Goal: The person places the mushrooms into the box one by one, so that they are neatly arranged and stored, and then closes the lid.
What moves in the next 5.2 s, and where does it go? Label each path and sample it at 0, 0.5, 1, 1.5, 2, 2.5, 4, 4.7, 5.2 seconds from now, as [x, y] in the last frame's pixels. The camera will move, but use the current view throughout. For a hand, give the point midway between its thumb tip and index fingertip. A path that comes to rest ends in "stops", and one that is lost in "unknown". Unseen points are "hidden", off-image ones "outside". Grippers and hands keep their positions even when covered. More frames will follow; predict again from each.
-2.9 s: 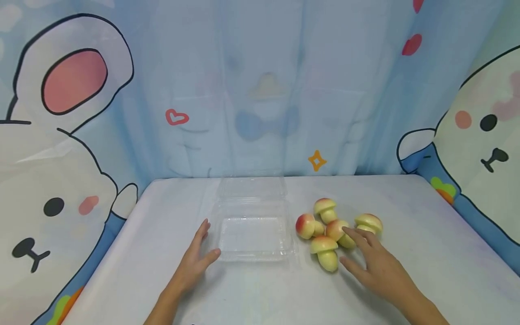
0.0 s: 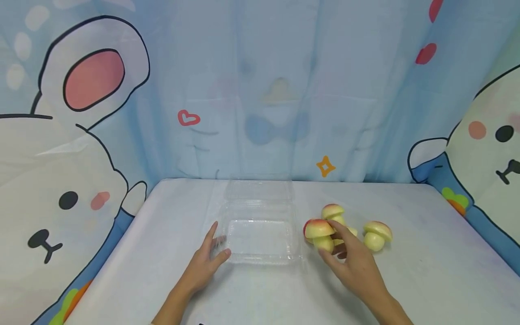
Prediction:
yellow toy mushroom with reddish cap: [320, 235] [306, 225] [290, 219] [274, 215] [263, 214] [253, 213] [239, 220] stops
right hand: [335, 232] [319, 223] [305, 217] [289, 213] [277, 212] [268, 211] [254, 215] [256, 214] [261, 211]

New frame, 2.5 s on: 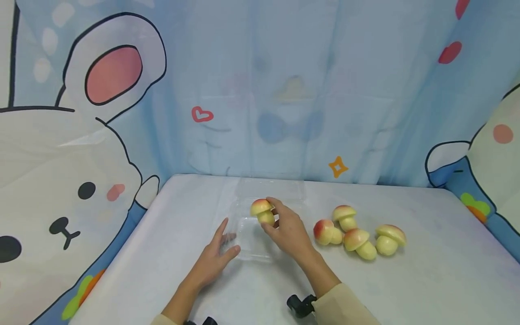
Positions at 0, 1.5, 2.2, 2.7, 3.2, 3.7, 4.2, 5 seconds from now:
yellow toy mushroom with reddish cap: [263, 211] [248, 217] stops
right hand: [278, 210] [264, 214] [265, 212] [271, 209] [277, 208] [291, 204] [305, 201] [323, 202]

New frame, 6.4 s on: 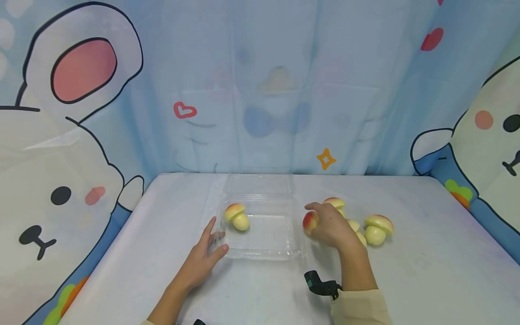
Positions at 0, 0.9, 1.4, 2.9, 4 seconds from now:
yellow toy mushroom with reddish cap: [313, 223] [312, 216] [313, 209] [286, 202] [267, 208]
right hand: [322, 219] [324, 212] [324, 205] [298, 198] [280, 204]

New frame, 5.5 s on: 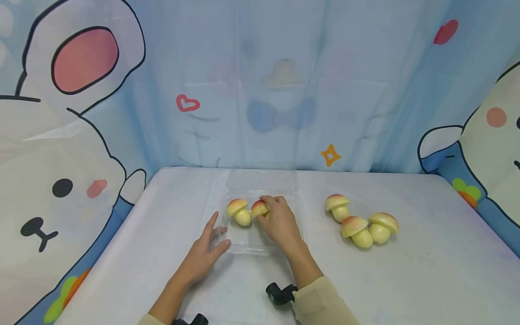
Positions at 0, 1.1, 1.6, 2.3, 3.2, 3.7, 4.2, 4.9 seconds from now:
right hand: [273, 206] [276, 206] [278, 203] [280, 200] [295, 193] [306, 190] [318, 187] [329, 186]

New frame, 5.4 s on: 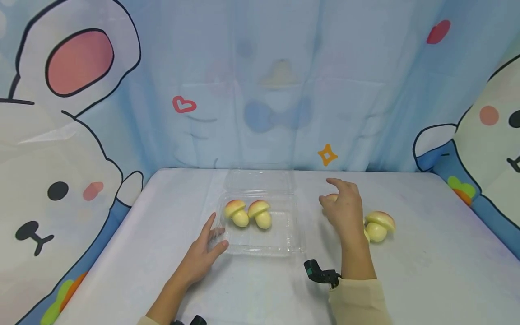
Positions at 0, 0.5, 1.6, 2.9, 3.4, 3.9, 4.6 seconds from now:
yellow toy mushroom with reddish cap: [332, 202] [332, 202] [320, 206] [319, 198] [318, 196] [316, 193] [302, 192]
right hand: [338, 187] [338, 193] [331, 200] [334, 192] [332, 189] [330, 187] [316, 187]

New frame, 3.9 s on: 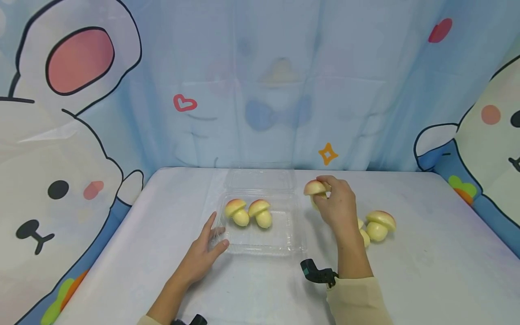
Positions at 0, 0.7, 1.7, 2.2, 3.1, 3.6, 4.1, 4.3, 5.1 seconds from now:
yellow toy mushroom with reddish cap: [317, 192] [304, 192] [287, 197] [285, 200] [282, 205] [280, 208] stops
right hand: [331, 186] [317, 186] [301, 193] [299, 195] [295, 201] [293, 204] stops

